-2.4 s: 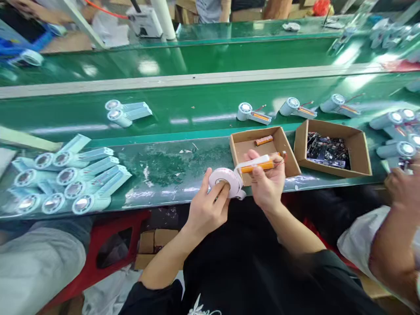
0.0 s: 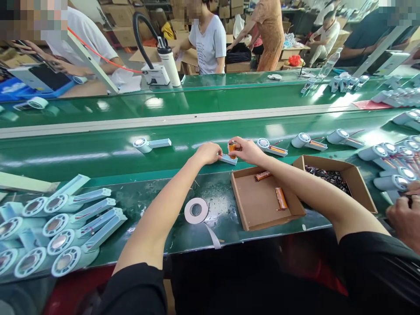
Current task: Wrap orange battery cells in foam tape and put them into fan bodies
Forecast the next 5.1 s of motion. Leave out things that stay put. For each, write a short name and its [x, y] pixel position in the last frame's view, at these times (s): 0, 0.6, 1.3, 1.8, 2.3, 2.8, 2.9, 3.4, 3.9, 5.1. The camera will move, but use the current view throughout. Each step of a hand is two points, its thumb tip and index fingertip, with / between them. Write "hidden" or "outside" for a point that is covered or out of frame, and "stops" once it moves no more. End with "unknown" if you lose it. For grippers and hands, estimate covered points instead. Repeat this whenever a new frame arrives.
white foam tape roll: [196, 211] [196, 211] [196, 211] [204, 220] [214, 223] [222, 230] [223, 232] [220, 231] [202, 227] [200, 229]
orange battery cell: [232, 148] [227, 157] [235, 160] [302, 188] stops
orange battery cell: [263, 176] [263, 176] [263, 176] [263, 176] [263, 178] [250, 225] [251, 231] [248, 230] [290, 217] [223, 156]
light blue fan body: [222, 157] [219, 155] [226, 158] [256, 183] stops
light blue fan body: [148, 144] [148, 144] [146, 191] [146, 198] [146, 198] [146, 198] [146, 198] [146, 198] [146, 198] [215, 157]
left hand: [220, 157]/[220, 157] [211, 141]/[209, 138] [172, 199]/[170, 181] [202, 238]/[208, 233] [209, 239]/[219, 238] [214, 245]/[227, 241] [213, 245]/[227, 242] [214, 246]/[229, 238] [202, 242]/[204, 229] [216, 150]/[216, 152]
right hand: [229, 154]/[228, 146] [225, 160]/[225, 160] [233, 159]/[230, 158] [227, 260]/[221, 241] [265, 178]/[261, 177] [249, 223]/[236, 201] [249, 225]/[234, 206] [240, 230]/[237, 204] [291, 200]/[305, 188] [222, 156]/[219, 153]

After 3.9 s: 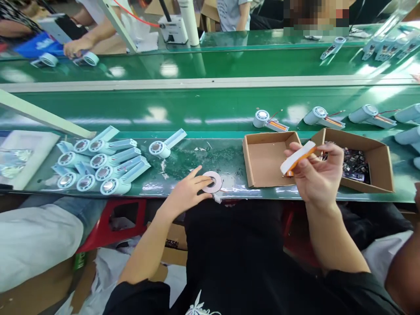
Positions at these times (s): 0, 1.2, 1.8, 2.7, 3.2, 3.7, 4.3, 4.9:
white foam tape roll: [211, 182] [209, 182] [209, 182] [214, 192] [219, 193] [214, 191] [221, 190] [225, 191]
orange battery cell: [299, 159] [238, 120] [238, 110] [272, 107] stops
orange battery cell: [290, 166] [290, 166] [290, 166] [290, 166] [290, 166] [290, 166] [274, 163] [251, 185]
light blue fan body: [165, 145] [230, 119] [230, 113] [268, 116] stops
left hand: [210, 192]/[213, 183] [230, 115]/[230, 118] [232, 112]/[232, 111] [218, 209]/[215, 199] [214, 200]/[222, 199] [210, 199]/[218, 198] [215, 200]/[226, 198] [217, 200]/[229, 198]
right hand: [302, 157]/[321, 147] [236, 122]/[233, 119] [246, 107]/[242, 103] [229, 227]/[227, 222] [243, 199]/[239, 196] [252, 214]/[249, 208] [275, 165]/[274, 166] [246, 194]/[241, 181]

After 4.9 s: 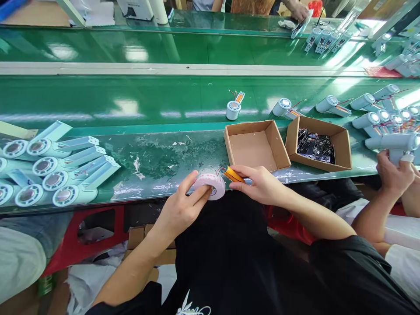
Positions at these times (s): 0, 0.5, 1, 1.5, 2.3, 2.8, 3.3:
white foam tape roll: [209, 186] [211, 182] [220, 185] [187, 171] stops
orange battery cell: [234, 176] [237, 174] [250, 176] [272, 163] [281, 124] [224, 96] [213, 106]
light blue fan body: hidden hidden hidden hidden [189, 116] [209, 109] [208, 108]
left hand: [201, 195]/[213, 192] [209, 192]/[219, 186] [231, 193]/[228, 186] [178, 178]/[177, 167] [182, 125]/[186, 121] [205, 109]/[205, 110] [209, 100]/[210, 102]
right hand: [229, 186]/[224, 174] [229, 184]/[232, 166] [234, 179]/[247, 171] [267, 168]/[278, 148] [273, 136]/[295, 127] [221, 97]/[219, 88] [213, 112]/[213, 107]

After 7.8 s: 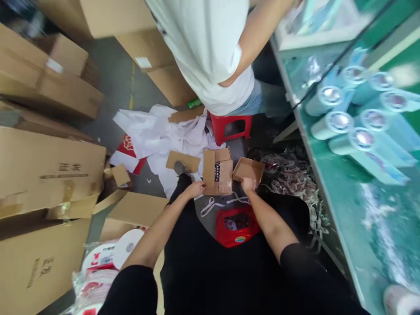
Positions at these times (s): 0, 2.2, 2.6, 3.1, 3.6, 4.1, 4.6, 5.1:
shallow cardboard tray: [249, 171] [238, 167] stops
left hand: [210, 188]/[209, 187] [224, 199]/[223, 200] [232, 202]/[236, 190] [240, 193]/[242, 192] [237, 195]/[241, 192] [219, 157]/[220, 153] [217, 151]/[216, 152] [214, 155]/[215, 151]
right hand: [238, 184]/[241, 181] [224, 143]/[227, 140] [219, 163]/[218, 153] [227, 151]/[231, 149] [220, 157]/[220, 158] [222, 151]/[221, 149] [219, 156]/[220, 152] [219, 152]/[220, 153]

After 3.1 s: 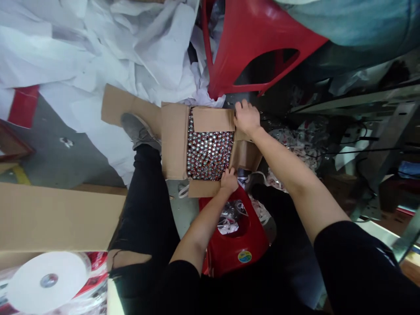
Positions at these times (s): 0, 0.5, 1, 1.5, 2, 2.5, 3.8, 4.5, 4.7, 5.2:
small bunch of orange battery cells: hidden hidden hidden hidden hidden [217, 121] [214, 179] stops
left hand: [237, 180]/[238, 176] [234, 184]/[239, 179] [213, 123]/[215, 114] [211, 109]/[207, 111] [205, 118]/[207, 109] [214, 150]/[211, 143] [228, 166]/[237, 151] stops
right hand: [232, 116]/[237, 112] [219, 125]/[215, 124] [221, 112]/[218, 106] [214, 119]/[214, 112] [216, 112]/[215, 113] [224, 128]/[216, 123] [196, 112]/[206, 106] [218, 123]/[221, 122] [201, 117]/[213, 109] [197, 118]/[209, 107]

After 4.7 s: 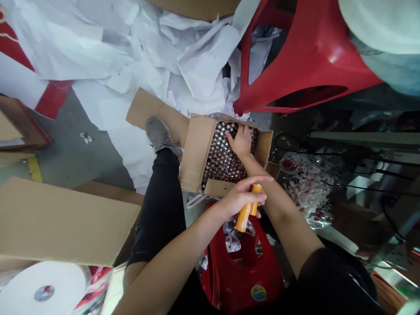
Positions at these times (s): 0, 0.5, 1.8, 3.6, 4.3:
small bunch of orange battery cells: [248, 208] [248, 209] [237, 211] [232, 201] [236, 197]
left hand: [269, 200]/[274, 180] [269, 201]/[275, 181] [258, 202]/[269, 177] [252, 191]/[262, 170] [253, 187]/[261, 168]

